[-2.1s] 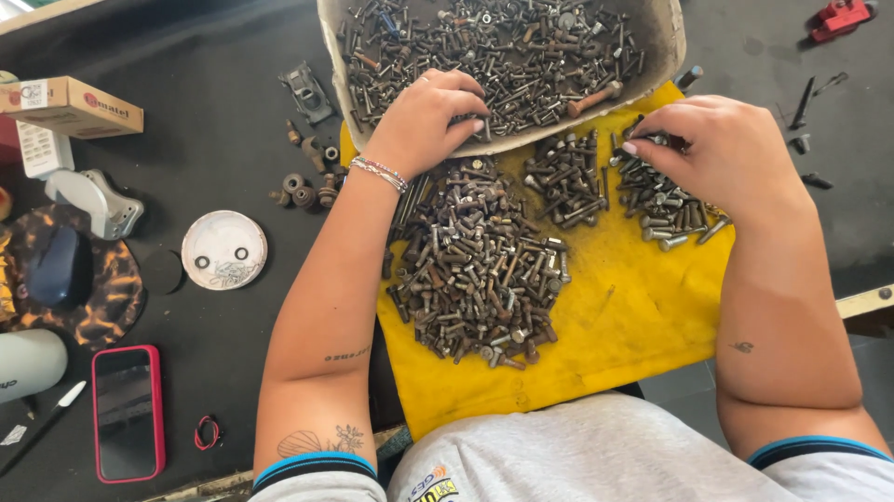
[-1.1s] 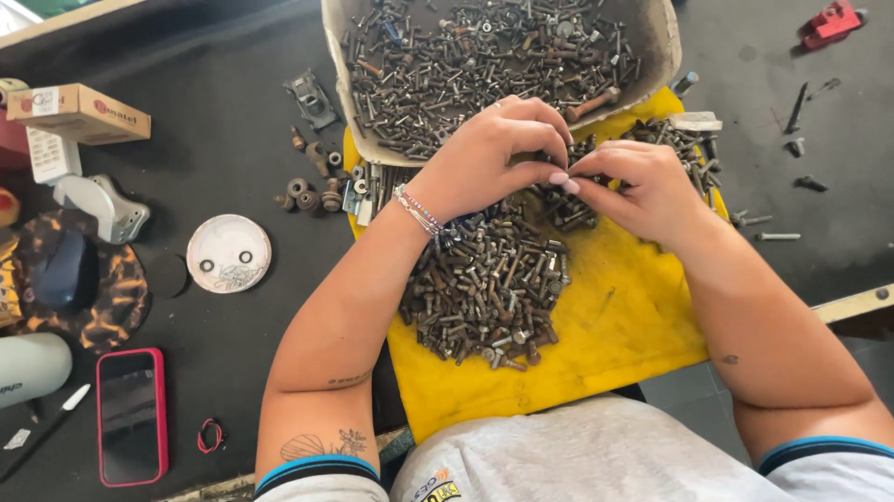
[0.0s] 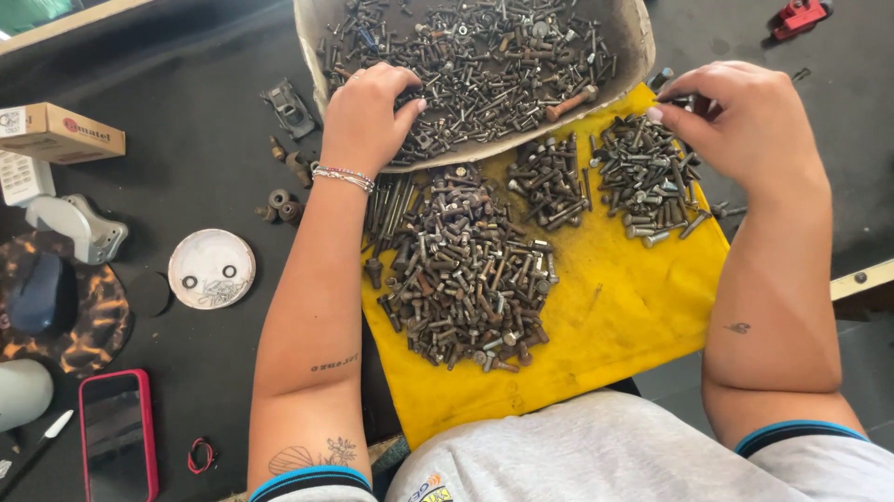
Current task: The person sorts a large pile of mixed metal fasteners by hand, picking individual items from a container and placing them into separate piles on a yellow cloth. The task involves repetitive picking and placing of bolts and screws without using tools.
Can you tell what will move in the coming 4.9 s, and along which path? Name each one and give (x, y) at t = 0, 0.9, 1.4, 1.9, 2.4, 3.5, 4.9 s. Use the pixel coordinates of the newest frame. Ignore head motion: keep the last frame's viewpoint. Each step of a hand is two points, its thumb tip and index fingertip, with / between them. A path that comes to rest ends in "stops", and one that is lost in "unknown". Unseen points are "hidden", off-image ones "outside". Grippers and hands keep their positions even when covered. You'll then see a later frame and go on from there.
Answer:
left hand: (421, 100)/(415, 88) (401, 96)/(418, 84) (401, 102)/(410, 99) (407, 101)/(406, 104) (384, 73)/(383, 50) (359, 71)/(361, 45) (364, 73)/(366, 61)
right hand: (658, 114)/(669, 97) (613, 126)/(601, 116) (590, 151)/(574, 139) (590, 152)/(574, 140) (588, 154)/(578, 140) (437, 45)/(431, 38) (431, 49)/(438, 39)

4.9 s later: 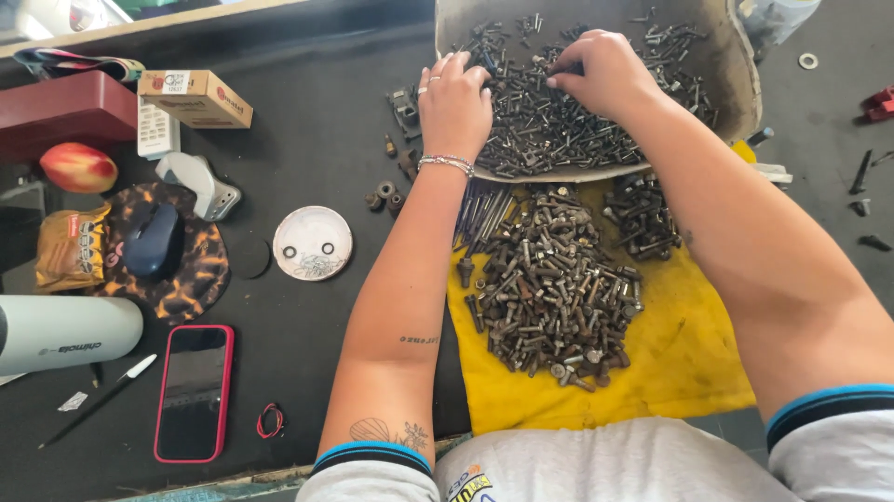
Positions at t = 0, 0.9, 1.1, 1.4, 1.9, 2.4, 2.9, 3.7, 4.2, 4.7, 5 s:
short steel bolt: (550, 74) (564, 213) hidden hidden hidden hidden hidden hidden hidden hidden hidden
short dark bolt: hidden hidden hidden hidden (525, 106) (533, 105) (538, 92) (524, 211) hidden hidden hidden
right hand: (550, 80)/(556, 74) (577, 216)/(567, 207) (584, 145)/(575, 149) (565, 97)/(555, 97) (527, 111)/(530, 95) (536, 106)/(543, 94) (532, 96)/(547, 82) (532, 212)/(531, 198) (645, 134)/(647, 122) (787, 84)/(793, 104) (701, 87)/(676, 72)

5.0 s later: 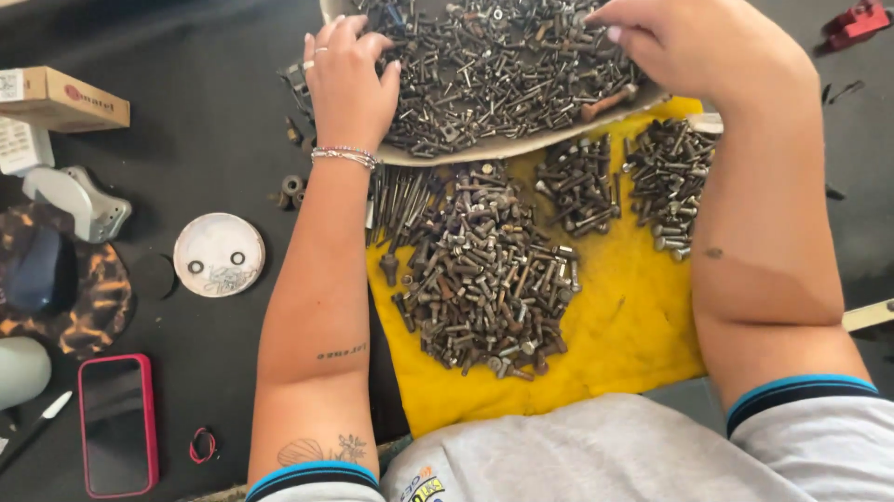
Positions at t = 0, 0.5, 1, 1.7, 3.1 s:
right hand: (626, 32)/(600, 14) (573, 20)/(572, 17) (552, 73)/(546, 64) (557, 88)/(547, 61) (553, 90)/(567, 79)

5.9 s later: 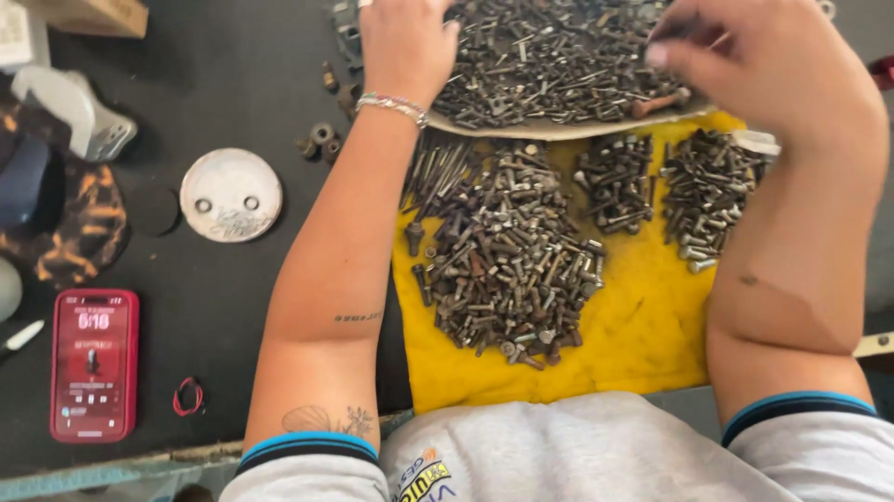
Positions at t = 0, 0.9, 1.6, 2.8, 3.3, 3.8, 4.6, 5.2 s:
rusty brown bolt: hidden hidden (645, 19) (540, 141) hidden hidden hidden hidden
dark hex bolt: hidden hidden hidden hidden hidden (667, 6) (633, 115) hidden
right hand: (661, 52)/(666, 40) (676, 6)/outside (657, 23)/(662, 19) (563, 133)/(567, 141) (632, 59)/(631, 63) (669, 19)/(658, 16) (638, 124)/(639, 106) unknown

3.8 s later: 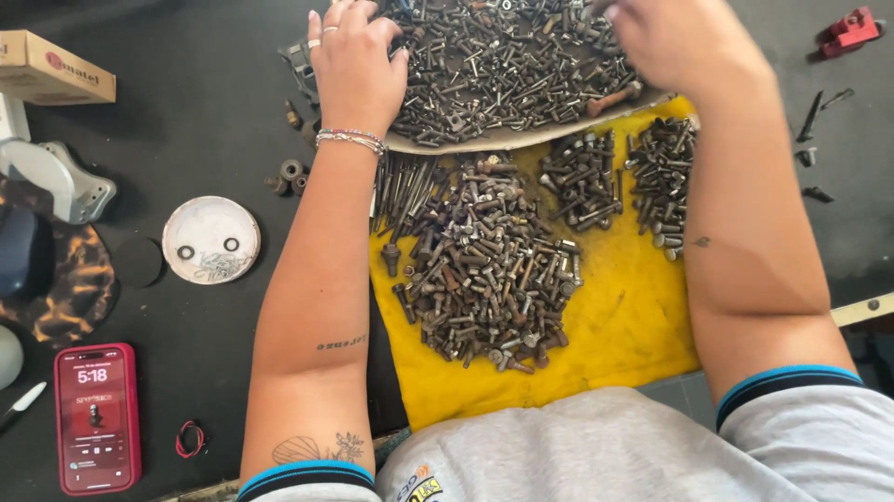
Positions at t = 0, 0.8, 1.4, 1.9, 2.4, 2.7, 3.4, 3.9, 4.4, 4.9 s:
dark hex bolt: (602, 8) (583, 116) hidden hidden hidden hidden hidden hidden hidden hidden
right hand: (605, 21)/(597, 19) (588, 125)/(589, 106) unknown

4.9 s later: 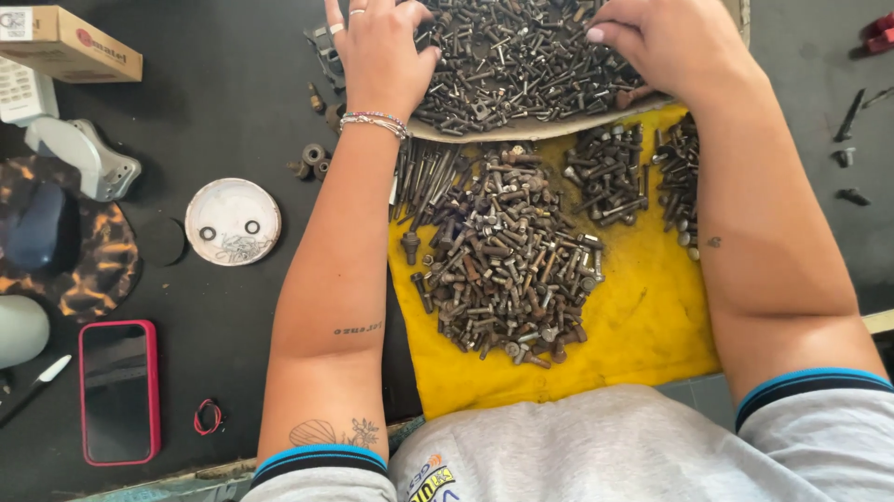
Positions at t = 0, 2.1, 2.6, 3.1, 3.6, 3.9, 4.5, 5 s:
thin steel screw: hidden hidden hidden hidden hidden hidden (595, 17) (600, 47)
right hand: (597, 29)/(601, 24) outside (639, 38)/(637, 32) (671, 4)/outside (624, 36)/(612, 27) (632, 49)/(610, 44) (612, 21)/(608, 11) (615, 44)/(607, 40)

